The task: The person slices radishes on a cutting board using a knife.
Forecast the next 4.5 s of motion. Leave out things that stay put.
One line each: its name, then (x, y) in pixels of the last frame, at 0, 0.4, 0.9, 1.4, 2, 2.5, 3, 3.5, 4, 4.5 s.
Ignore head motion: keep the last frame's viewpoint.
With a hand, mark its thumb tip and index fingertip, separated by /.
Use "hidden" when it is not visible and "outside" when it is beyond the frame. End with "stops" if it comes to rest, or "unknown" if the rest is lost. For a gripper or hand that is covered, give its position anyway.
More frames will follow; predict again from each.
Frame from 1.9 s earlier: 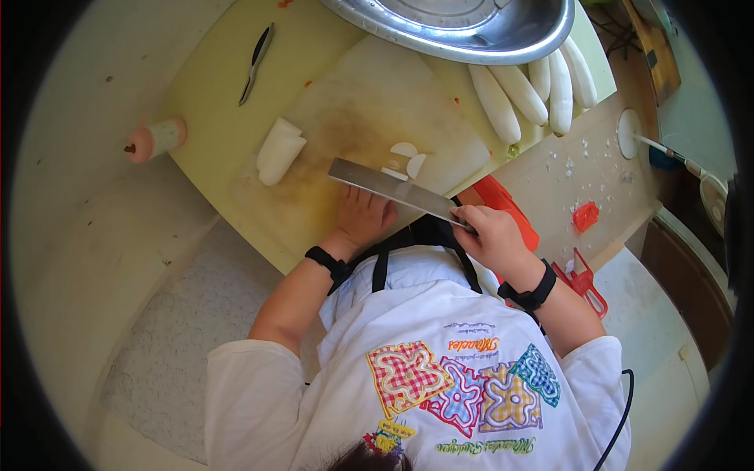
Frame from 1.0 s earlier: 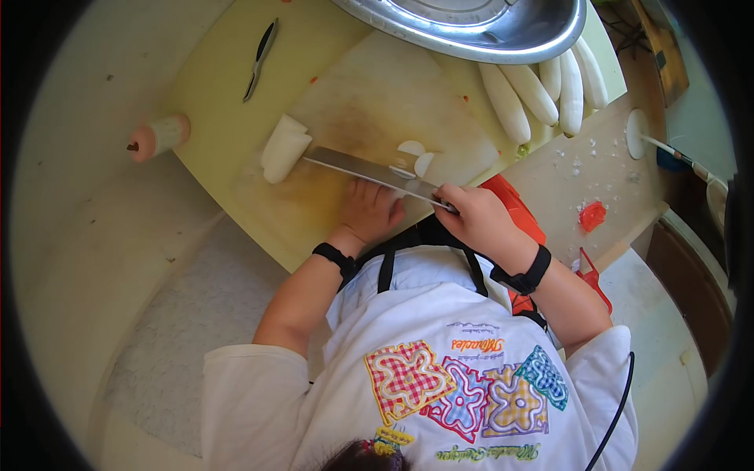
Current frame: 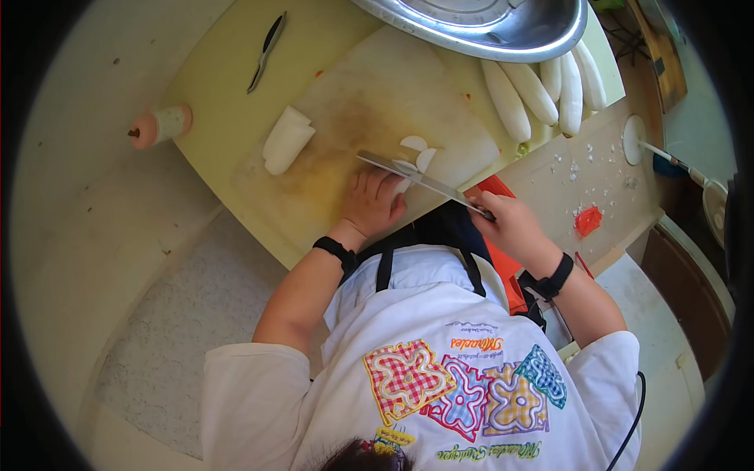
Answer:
steel cleaver: (423, 181) (390, 168) (424, 178) (452, 210) (451, 203) (449, 198) (451, 193) (457, 189) (468, 182) (451, 186)
left hand: (397, 197)/(401, 176) (399, 197)/(402, 176) (385, 233)/(387, 218) (418, 198)/(415, 187) outside unknown
right hand: (474, 217)/(477, 207) (445, 202)/(450, 194) (478, 218)/(483, 206) (478, 240)/(479, 224) (483, 236)/(486, 225) (491, 229)/(495, 220) (494, 231)/(498, 220) (500, 224)/(505, 213) (511, 222)/(516, 209) (494, 223)/(497, 211)

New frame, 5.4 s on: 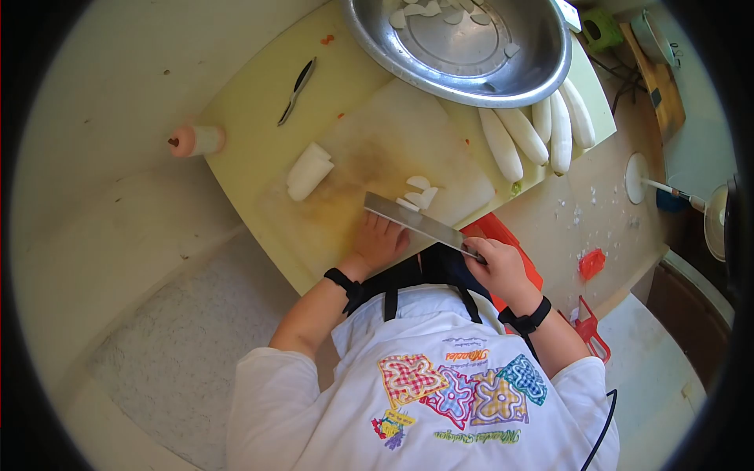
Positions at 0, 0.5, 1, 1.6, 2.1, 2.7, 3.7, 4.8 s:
steel cleaver: (422, 225) (421, 224) (422, 224) (425, 223) (422, 222) (422, 220) (414, 215) (413, 212)
right hand: (469, 257)/(468, 244) (468, 260)/(467, 245) (468, 261)/(467, 245) (470, 257)/(470, 244) (470, 257)/(469, 246) (467, 257)/(469, 247) (463, 254)/(463, 244) (460, 240)/(462, 234)

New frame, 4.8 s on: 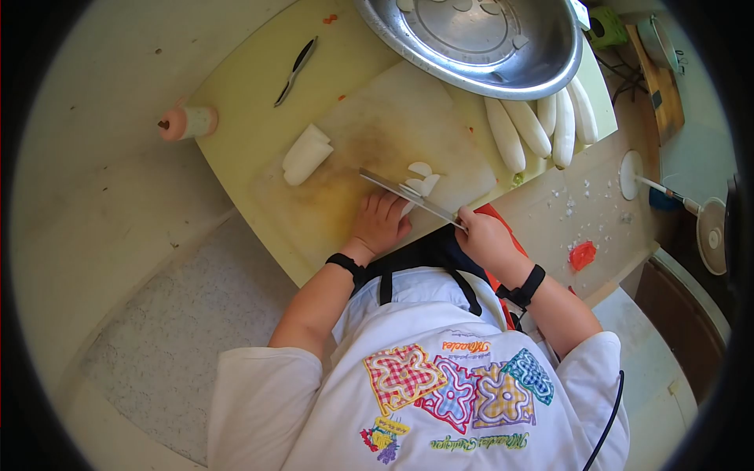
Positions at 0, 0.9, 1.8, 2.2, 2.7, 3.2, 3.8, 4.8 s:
steel cleaver: (415, 199) (412, 176) (406, 197) (405, 200) (404, 202) (404, 201) (401, 200) (411, 179)
right hand: (461, 230)/(464, 223) (452, 208)/(464, 202) (450, 225)/(468, 227) (451, 231)/(464, 229) (452, 234)/(465, 229) (451, 233)/(464, 228) (449, 232)/(465, 229) (449, 212)/(466, 209)

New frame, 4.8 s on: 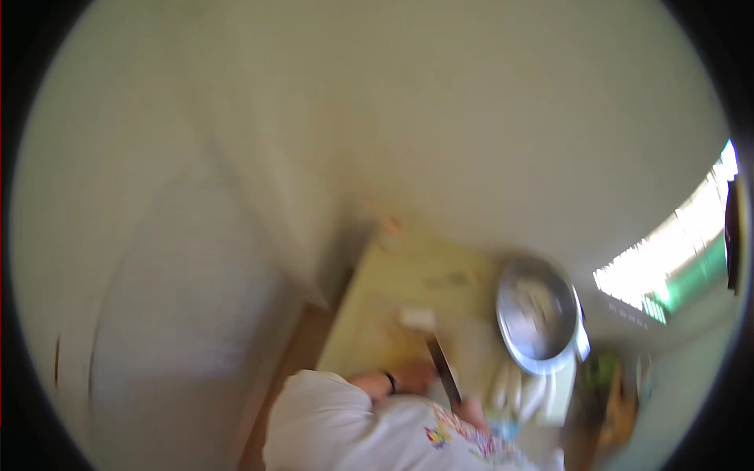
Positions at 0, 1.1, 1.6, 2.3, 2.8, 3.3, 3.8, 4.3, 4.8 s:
right hand: (451, 399)/(456, 406) (444, 404)/(444, 412) (448, 403)/(449, 412) (447, 406)/(448, 414) (448, 405)/(449, 413) (446, 403)/(448, 410) (443, 400)/(444, 407) stops

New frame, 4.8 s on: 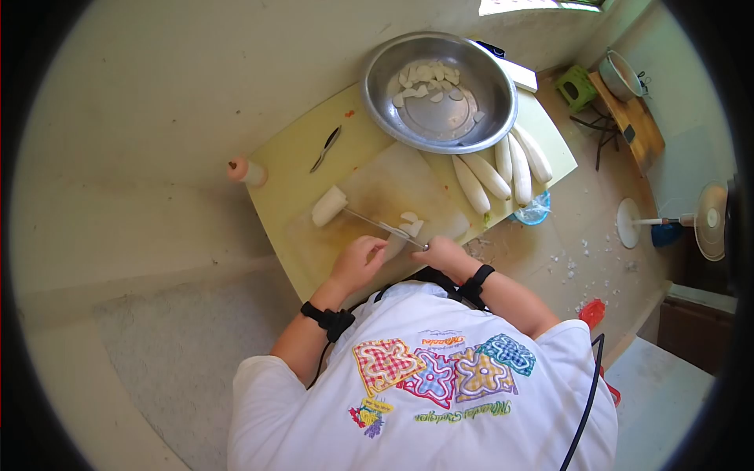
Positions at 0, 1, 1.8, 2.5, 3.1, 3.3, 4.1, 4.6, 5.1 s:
steel cleaver: (388, 228) (448, 250) (437, 247) (473, 257) (477, 261) (476, 260) (492, 260) stops
thin white radish slice: hidden (442, 225) (431, 215) (425, 133) (427, 131) hidden hidden hidden hidden
few half-moon radish slices: (411, 224) (411, 224) (411, 224) (411, 224) (411, 224) (411, 224) (419, 225) (420, 226) (439, 216)
left hand: (383, 254)/(384, 247) (435, 235)/(441, 216) (426, 218)/(426, 210) (422, 134)/(420, 133) (401, 125)/(398, 107) (390, 160)/(393, 150) (418, 219)/(416, 213) (423, 219)/(422, 209) (440, 218)/(435, 212)
right hand: (413, 257)/(431, 259) (472, 267)/(487, 261) (474, 268)/(491, 260) (501, 288)/(513, 289) (500, 294)/(513, 296) (500, 292)/(513, 297) (510, 295)/(519, 301) stops

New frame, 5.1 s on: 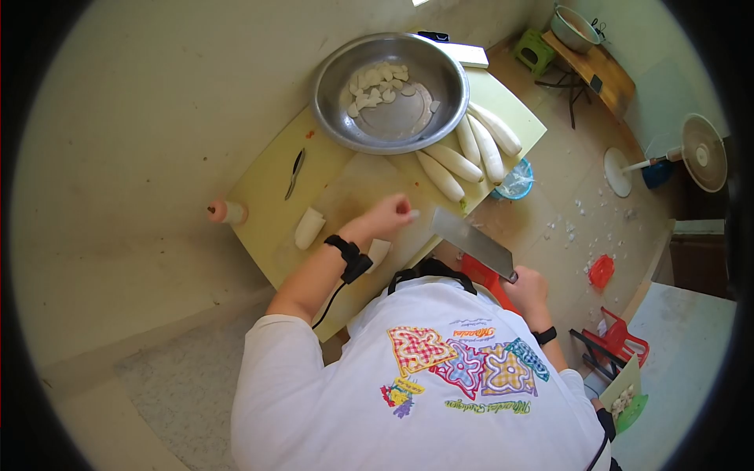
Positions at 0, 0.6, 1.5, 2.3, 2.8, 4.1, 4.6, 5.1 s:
steel cleaver: (476, 244) (441, 241) (383, 247) (383, 246) (381, 244) (363, 240) (373, 242) (374, 246)
left hand: (414, 216)/(408, 211) (364, 251)/(359, 244) (376, 263)/(380, 250) stops
right hand: (503, 276)/(514, 280) (472, 269)/(489, 271) (412, 258)/(439, 271) (411, 254)/(440, 266) (409, 252)/(440, 265) (388, 246)/(418, 258) (401, 250)/(430, 264) (402, 252)/(425, 262)

